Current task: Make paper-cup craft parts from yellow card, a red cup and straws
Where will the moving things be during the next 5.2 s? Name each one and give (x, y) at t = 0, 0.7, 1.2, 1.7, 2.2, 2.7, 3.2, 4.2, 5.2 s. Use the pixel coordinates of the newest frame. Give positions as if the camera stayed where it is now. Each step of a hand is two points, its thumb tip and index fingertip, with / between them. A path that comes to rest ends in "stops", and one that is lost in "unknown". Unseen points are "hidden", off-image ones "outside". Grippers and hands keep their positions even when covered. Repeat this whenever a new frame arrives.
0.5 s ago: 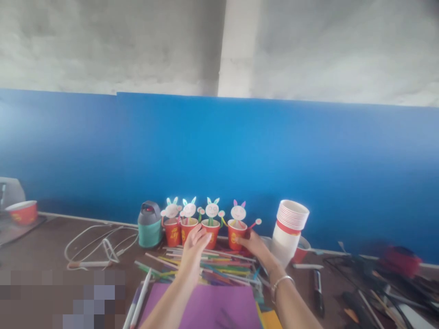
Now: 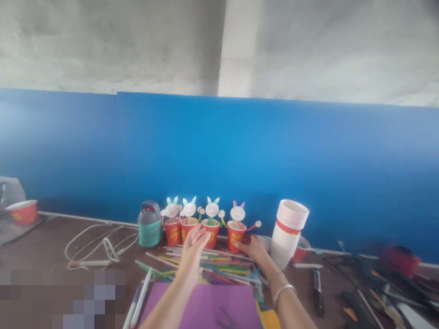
left hand: (207, 231)/(202, 224) (218, 273)/(220, 261) outside outside outside/(82, 316) outside/(90, 311) outside/(86, 307) outside (194, 293)/(201, 274)

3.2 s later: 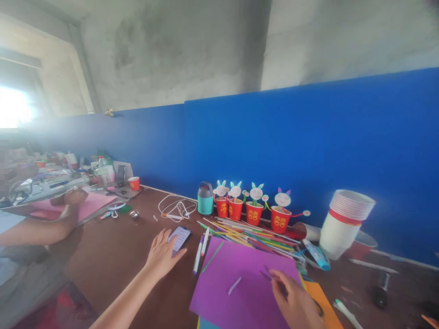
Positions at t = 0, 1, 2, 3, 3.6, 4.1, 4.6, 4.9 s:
red paper cup: hidden hidden hidden hidden hidden (346, 200) (357, 174) (303, 190)
black scissors: (268, 274) (268, 274) (268, 274) (288, 272) (285, 277) stops
left hand: (183, 248)/(177, 237) (179, 256)/(176, 245) (243, 248)/(248, 239) (259, 283)/(258, 257) (258, 285)/(261, 261) (261, 285)/(259, 261) (258, 278)/(258, 257) (255, 264)/(250, 239)
right hand: (277, 279)/(270, 274) (276, 279)/(269, 275) (308, 290)/(297, 287) (300, 284)/(287, 273) (358, 204)/(346, 198) (359, 202)/(350, 207) (375, 168)/(364, 168) (318, 194)/(314, 196)

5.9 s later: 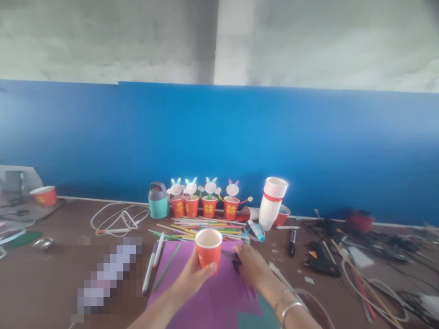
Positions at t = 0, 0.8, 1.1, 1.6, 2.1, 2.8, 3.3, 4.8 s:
red paper cup: (209, 249) (204, 244) (204, 244) (205, 248) (199, 247) (199, 250) (200, 252) (202, 254)
black scissors: (236, 260) (253, 254) (263, 256) (266, 256) (266, 256) (275, 254) stops
left hand: (216, 264)/(217, 248) (213, 255)/(203, 233) (213, 256)/(204, 234) (212, 260)/(203, 241) (206, 254)/(188, 232) (208, 253)/(184, 228) (208, 255)/(193, 232) (239, 328)/(247, 289)
right hand: (243, 264)/(234, 255) (262, 260)/(252, 248) (274, 260)/(262, 248) (275, 259)/(265, 249) (276, 258)/(265, 250) (267, 274)/(267, 271) (274, 260)/(268, 265) unknown

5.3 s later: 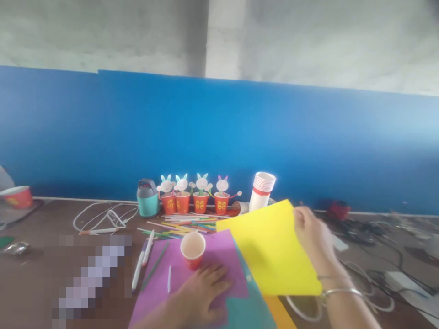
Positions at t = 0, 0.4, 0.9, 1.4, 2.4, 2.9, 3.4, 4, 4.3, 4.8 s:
red paper cup: (193, 249) (193, 249) (192, 244) (182, 235) (186, 240) (181, 235) (181, 235) (186, 236) stops
yellow card sheet: (276, 249) (299, 241) (258, 283) (218, 291) (205, 291) (206, 291) (207, 292) (201, 293) stops
left hand: (224, 320)/(235, 283) (216, 297)/(231, 282) (196, 248)/(190, 223) (187, 239)/(178, 215) (193, 245)/(180, 217) (188, 237)/(174, 215) (190, 240)/(165, 213) (217, 293)/(226, 269) outside/(240, 292) outside/(240, 291)
right hand: (298, 215)/(293, 215) (345, 202)/(341, 201) (282, 236)/(280, 242) (250, 255)/(246, 252) (242, 263)/(239, 261) (244, 266)/(241, 261) (245, 265)/(241, 257) (269, 244)/(262, 243) (267, 248)/(258, 246) (268, 247)/(259, 244)

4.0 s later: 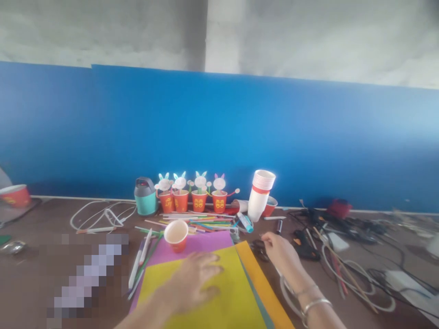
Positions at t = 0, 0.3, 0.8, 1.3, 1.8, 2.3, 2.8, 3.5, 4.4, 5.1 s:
small clear tape roll: (235, 235) (235, 235) (235, 235) (235, 235) (235, 235) (233, 228) (231, 282) (230, 284) (230, 319) (222, 260)
white marker with teal end: (279, 270) (279, 270) (279, 270) (279, 270) (279, 270) (279, 270) (279, 270) (278, 259) (242, 256) (254, 254)
left hand: (213, 293)/(223, 269) outside/(237, 292) outside/(237, 291) outside/(235, 291) outside/(236, 296) outside/(237, 296) outside/(219, 261) (232, 305)/(230, 275) outside/(234, 306) (222, 272)/(221, 247)
right hand: (268, 243)/(261, 241) (266, 247)/(257, 245) (267, 246)/(257, 243) (251, 232)/(246, 233) (252, 238)/(244, 238) (238, 230)/(235, 231) (245, 295)/(235, 295) (275, 252)/(280, 257) (242, 254)/(235, 249) (249, 247)/(242, 243)

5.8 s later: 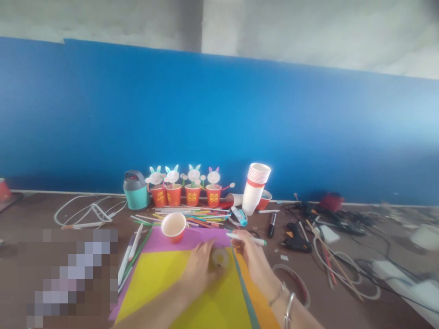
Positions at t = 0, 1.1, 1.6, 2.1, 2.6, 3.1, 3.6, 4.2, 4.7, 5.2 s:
white marker with teal end: (246, 239) (243, 240) (242, 241) (241, 242) (241, 244) (245, 254) (247, 266) (245, 273) (240, 283) (243, 279)
left hand: (217, 270)/(217, 241) (219, 267)/(221, 250) stops
right hand: (237, 233)/(235, 238) (236, 241)/(236, 246) (235, 242)/(233, 247) (234, 243)/(234, 249) (235, 246)/(238, 253) (236, 252)/(238, 261) (236, 262)/(239, 271) (234, 270)/(237, 279) (230, 278)/(229, 285) (233, 276)/(234, 284)

